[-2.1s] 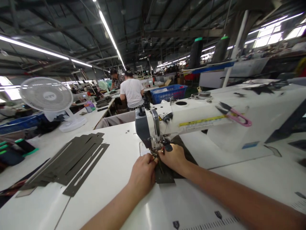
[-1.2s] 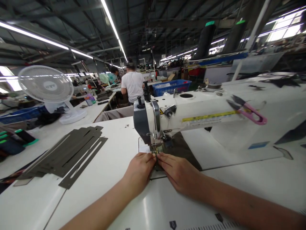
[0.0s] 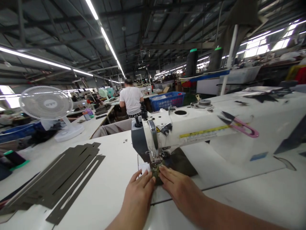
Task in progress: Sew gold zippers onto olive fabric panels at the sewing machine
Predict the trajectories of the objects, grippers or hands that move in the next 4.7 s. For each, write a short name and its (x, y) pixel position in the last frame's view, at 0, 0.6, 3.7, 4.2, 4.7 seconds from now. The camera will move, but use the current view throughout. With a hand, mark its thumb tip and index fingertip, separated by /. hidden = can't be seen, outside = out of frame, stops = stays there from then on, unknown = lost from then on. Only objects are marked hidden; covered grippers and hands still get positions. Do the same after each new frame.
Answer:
olive fabric panel with gold zipper: (176, 165) (176, 162) (198, 189) (189, 196) (189, 193)
left hand: (153, 182)/(158, 179) (153, 174)/(156, 175) (206, 220)/(214, 205) (154, 182)/(159, 179) (157, 177)/(161, 181)
right hand: (164, 180)/(156, 174) (163, 173)/(157, 175) unknown

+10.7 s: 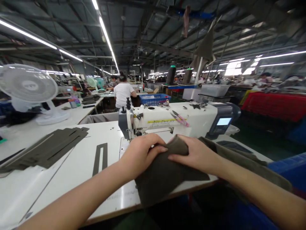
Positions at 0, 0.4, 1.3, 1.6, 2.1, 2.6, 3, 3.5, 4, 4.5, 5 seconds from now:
olive fabric panel with gold zipper: (167, 171) (147, 174) (149, 172) (152, 173) (152, 172) (151, 170) (153, 177) (155, 177) (153, 169) (153, 165) (154, 166)
slotted olive strip: (100, 160) (100, 160) (100, 160) (100, 160) (100, 164) (110, 174) (114, 176) (139, 179) (135, 172) (131, 164) (137, 169)
left hand: (162, 147)/(163, 149) (130, 186)/(137, 185) (141, 189)/(136, 157) (141, 190)/(136, 157) (113, 205)/(111, 166) (101, 190)/(112, 173) (107, 160)/(114, 158) (131, 166)/(136, 165) (131, 163)/(137, 159) (128, 165)/(135, 158) (131, 161)/(136, 158)
right hand: (175, 154)/(172, 139) (158, 196)/(156, 185) (143, 163)/(141, 150) (141, 171)/(138, 159) (141, 168)/(134, 159) (140, 166)/(133, 155) (139, 168)/(135, 157) (142, 169)/(134, 157) (136, 166)/(132, 153) (136, 163)/(134, 150) (140, 167)/(133, 155)

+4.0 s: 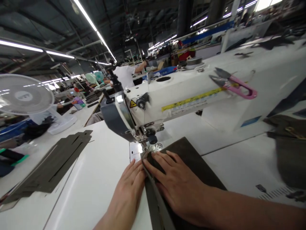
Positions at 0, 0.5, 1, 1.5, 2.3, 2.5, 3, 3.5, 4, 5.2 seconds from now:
olive fabric panel with gold zipper: (184, 185) (183, 177) (185, 179) (178, 164) (185, 175) (186, 174) (183, 173) (178, 167) (179, 166) (169, 145)
slotted olive strip: (155, 195) (147, 179) (157, 188) (154, 172) (159, 183) (161, 184) (159, 184) (152, 176) (151, 172) (144, 147)
left hand: (145, 180)/(153, 170) (143, 181)/(151, 168) (144, 175)/(152, 166) (144, 162)/(150, 157) (146, 163)/(152, 157) (146, 164)/(152, 157) (147, 162)/(151, 157) (145, 157)/(148, 155) (147, 176)/(153, 169) (140, 159)/(147, 157)
right hand: (154, 182)/(144, 162) (153, 179)/(146, 157) (160, 179)/(146, 162) (161, 171)/(146, 156) (163, 169)/(149, 155) (161, 170)/(150, 155) (160, 165)/(148, 152) (163, 207)/(155, 200) (161, 206)/(153, 208) (152, 167)/(151, 167)

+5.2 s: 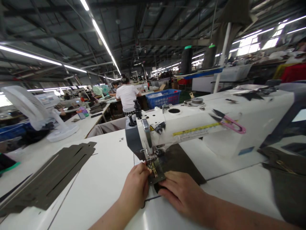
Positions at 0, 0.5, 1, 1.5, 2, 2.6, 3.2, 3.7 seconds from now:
olive fabric panel with gold zipper: (176, 166) (176, 169) (174, 169) (178, 164) (176, 170) (178, 165) (172, 161) (172, 159)
slotted olive strip: (153, 166) (151, 171) (153, 169) (157, 167) (155, 179) (156, 171) (156, 167) (154, 166)
left hand: (147, 178)/(155, 177) (150, 181)/(150, 199) (158, 196)/(162, 198) (158, 195)/(162, 197) (154, 205)/(154, 190) (155, 190)/(160, 188) (151, 181)/(155, 176) (150, 176)/(155, 177)
right hand: (160, 188)/(158, 188) (154, 180)/(154, 171) (160, 168)/(156, 170) (161, 161)/(162, 162) (166, 200)/(157, 195) (165, 192)/(160, 193) (163, 178)/(159, 175) (160, 173)/(155, 171)

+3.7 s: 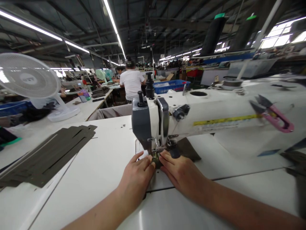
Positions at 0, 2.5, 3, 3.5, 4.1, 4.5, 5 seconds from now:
olive fabric panel with gold zipper: (179, 152) (189, 202) (194, 191) (195, 194) (192, 191) (190, 191) (193, 187)
slotted olive strip: (157, 157) (188, 174) (181, 160) (177, 162) (183, 155) (184, 154) (185, 158)
left hand: (153, 168)/(158, 169) (171, 213)/(169, 214) (221, 220)/(220, 192) (151, 171)/(155, 167) (151, 168)/(156, 165) (153, 168)/(158, 166) (154, 169)/(156, 167)

